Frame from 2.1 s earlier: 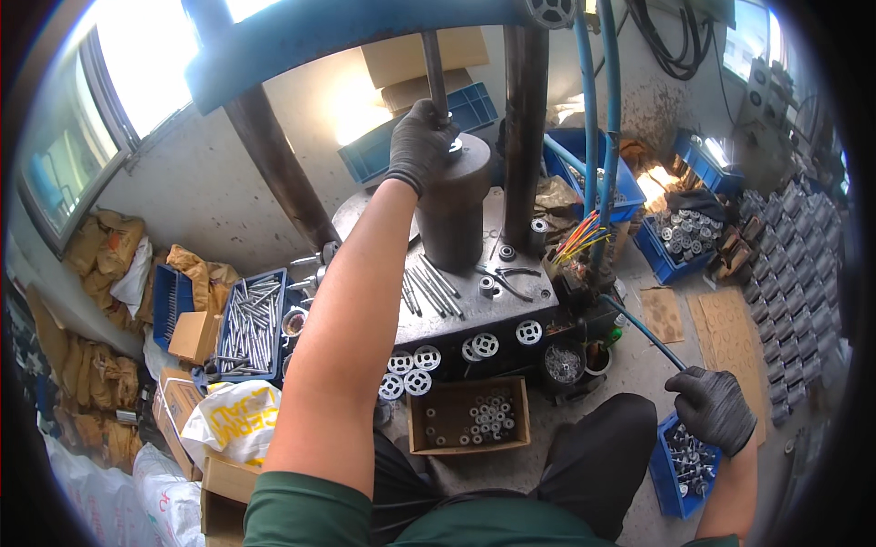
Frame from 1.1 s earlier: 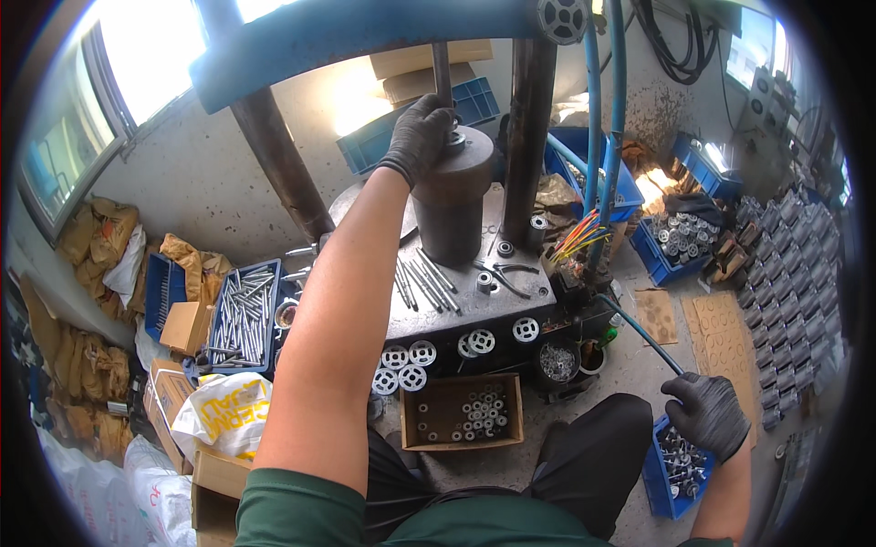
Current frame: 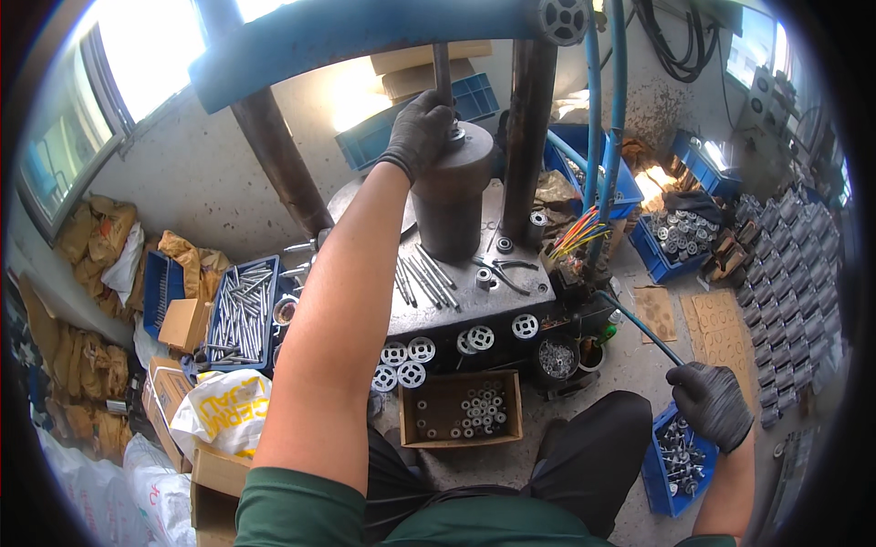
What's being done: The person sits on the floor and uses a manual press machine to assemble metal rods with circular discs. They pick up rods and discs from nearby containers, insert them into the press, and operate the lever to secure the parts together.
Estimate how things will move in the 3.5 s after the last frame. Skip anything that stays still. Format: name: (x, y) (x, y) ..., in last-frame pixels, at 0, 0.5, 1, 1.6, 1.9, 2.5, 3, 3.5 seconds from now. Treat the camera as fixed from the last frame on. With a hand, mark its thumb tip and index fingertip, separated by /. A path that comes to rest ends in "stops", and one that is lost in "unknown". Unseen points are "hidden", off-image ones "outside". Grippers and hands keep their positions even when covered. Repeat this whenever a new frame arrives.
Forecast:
press lever with ball knob: (650, 336) (662, 250) (664, 258) (668, 325) stops
steel pressing tube: (443, 82) (449, 77) (548, 205) (468, 292) stops
rod and disc assembly: (456, 134) (460, 133) (479, 232) (496, 350) (495, 358) (327, 302) (326, 294) (323, 292)
left hand: (445, 111)/(453, 104) (455, 115)/(456, 104) (523, 221)/(519, 191) (493, 323)/(497, 324) (488, 325)/(497, 336) (312, 290)/(318, 294) (303, 298)/(303, 299) (432, 316)/(419, 282)
right hand: (679, 389)/(677, 379) (687, 160)/(686, 156) (687, 179)/(691, 178) (611, 372)/(614, 356) (542, 321)/(542, 311) (510, 327)/(511, 316) (506, 291)/(503, 272) (499, 286)/(494, 271)

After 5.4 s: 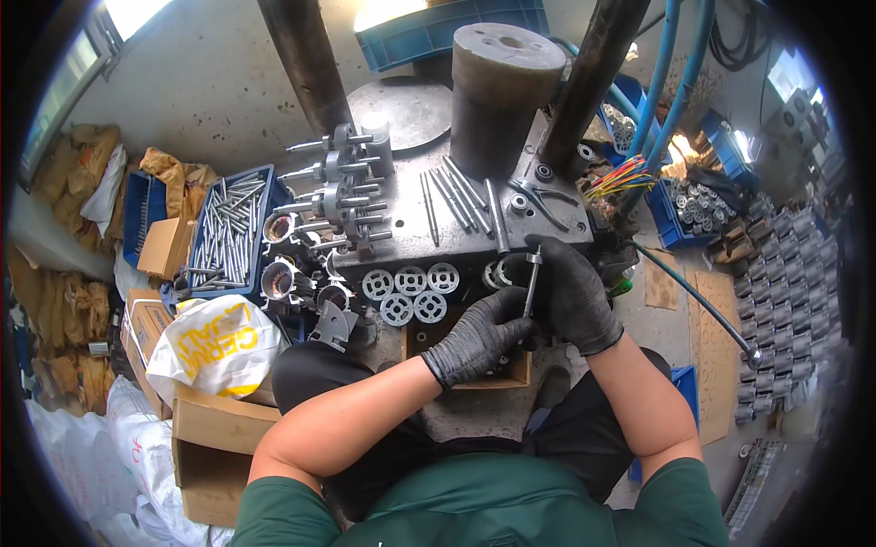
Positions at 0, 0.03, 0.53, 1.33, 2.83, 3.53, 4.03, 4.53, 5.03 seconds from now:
steel rod: (531, 284) (530, 287) (552, 284) (545, 283) hidden (604, 291) (561, 304) (516, 287) (517, 265)
slotted metal disc: (508, 271) (508, 271) (508, 271) (510, 273) (567, 331) (618, 246) (570, 255) (592, 221) (567, 79)
slotted metal disc: (493, 275) (493, 275) (493, 275) (494, 274) (533, 328) (506, 279) (505, 272) stops
small ring bearing: (534, 258) (531, 261) (545, 292) hidden hidden (609, 283) (564, 292) (517, 291) (515, 257)
left hand: (534, 325)/(537, 302) (535, 324)/(537, 301) (546, 315)/(541, 297) (510, 275)/(502, 274) (528, 309)/(547, 320) (511, 282)/(513, 272) (539, 329)/(545, 308) (538, 316)/(538, 316) (529, 276)/(532, 272)
right hand: (550, 244)/(525, 240) (549, 247)/(523, 244) (555, 281)/(533, 277) (553, 291)/(555, 283) (551, 362)/(552, 312) (632, 245)/(604, 231) (570, 268)/(570, 239) (586, 232)/(599, 199) (565, 91)/(578, 70)

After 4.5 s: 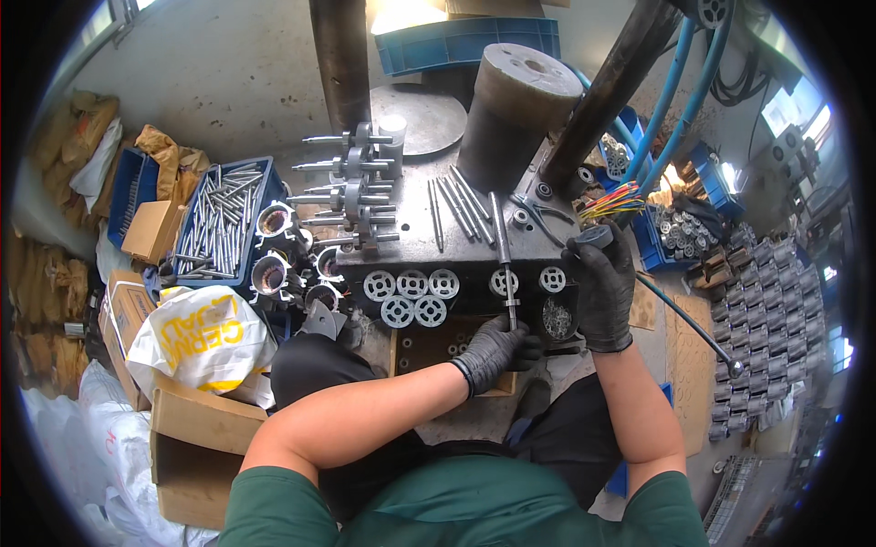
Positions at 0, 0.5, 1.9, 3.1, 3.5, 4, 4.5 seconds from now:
press lever with ball knob: (688, 319) (688, 319) (699, 318) (707, 276) (670, 334) (668, 334) (673, 326)
steel pressing tube: (500, 226) (500, 226) (500, 173) outside outside outside outside
steel rod: (511, 298) (514, 277) hidden hidden hidden hidden hidden
slotted metal disc: (591, 239) (585, 109) (548, 62) (523, 65) (526, 65) stops
small ring bearing: (512, 302) (512, 269) hidden hidden hidden hidden hidden
left hand: (530, 327)/(529, 327) (524, 288)/(526, 284) (535, 233)/(530, 186) (524, 44)/(522, 30) (532, 44)/(524, 28) stops
right hand: (586, 250)/(598, 220) (583, 119)/(594, 101) (712, 340)/(718, 332) (722, 239)/(728, 236) (664, 401)/(664, 392) (661, 401)/(668, 402) (675, 391)/(676, 377)

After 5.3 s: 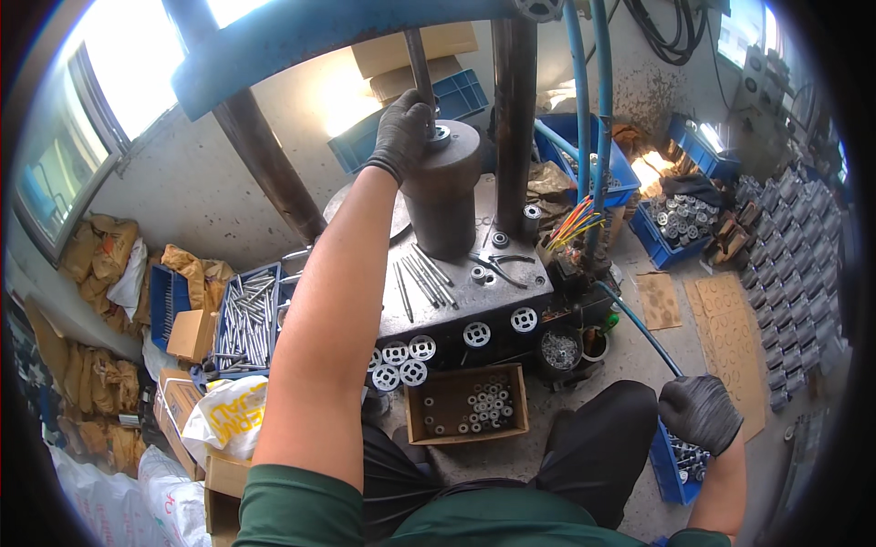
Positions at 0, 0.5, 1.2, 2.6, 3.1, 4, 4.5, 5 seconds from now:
press lever with ball knob: (649, 335) (652, 331) (654, 333) (658, 262) (666, 315) stops
steel pressing tube: (420, 70) (424, 79) (426, 81) (478, 266) (462, 287) stops
steel rod: hidden hidden hidden hidden (497, 346) (490, 398) (491, 442) (505, 464)
slotted metal disc: (438, 134) (442, 134) (443, 134) hidden (496, 341) (503, 395) (501, 436) (515, 456)
left hand: (424, 109)/(437, 102) (430, 114)/(441, 105) (426, 120)/(442, 106) (503, 314)/(508, 317) (487, 313)/(497, 323) (489, 406)/(488, 378) (496, 448)/(502, 426) (505, 466)/(507, 450)
right hand: (665, 406)/(673, 406) (669, 393)/(670, 384) (670, 395)/(667, 386) (690, 193)/(691, 189) (627, 365)/(624, 345) (496, 411)/(498, 377) (498, 454)/(504, 416) (508, 474)/(519, 442)

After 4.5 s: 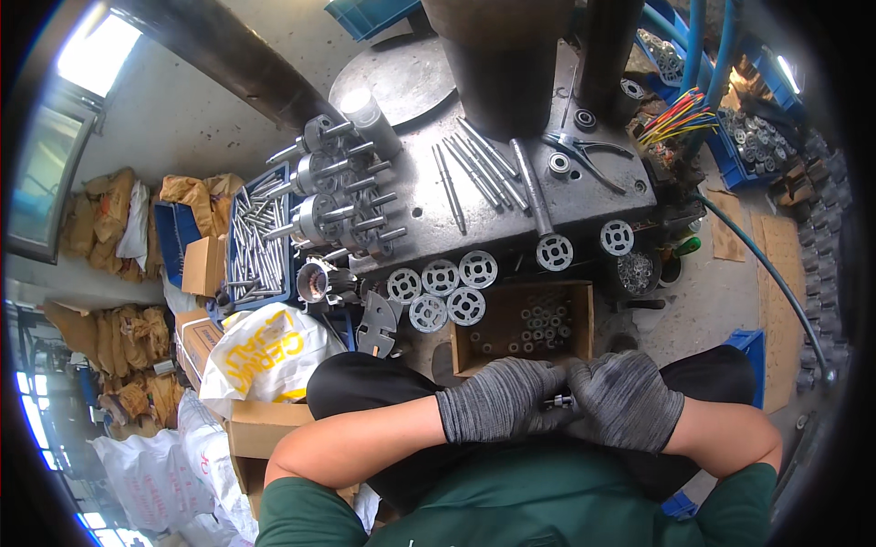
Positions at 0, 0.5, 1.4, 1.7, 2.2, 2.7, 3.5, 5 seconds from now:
steel rod: (557, 401) (572, 435) (520, 313) (303, 137) (295, 120) (284, 121) stops
slotted metal disc: (574, 401) (589, 434) (543, 322) (312, 135) (306, 117) (292, 115) stops
steel rod: (449, 189) (449, 189) (449, 189) (449, 189) (449, 189) (445, 177) (475, 221) (598, 274)
left hand: (565, 417)/(574, 383) (574, 445)/(577, 418) (472, 310)/(477, 292) (256, 143)/(266, 145) (249, 128)/(254, 129) (475, 245)/(464, 213) (452, 220)/(443, 209) (600, 310)/(592, 282)
right hand: (567, 425)/(580, 373) (576, 455)/(593, 412) (541, 361)/(554, 272) (541, 326)/(541, 274) (569, 285)/(566, 252) (595, 195)/(583, 173) (585, 152)/(583, 145) (626, 229)/(596, 220)

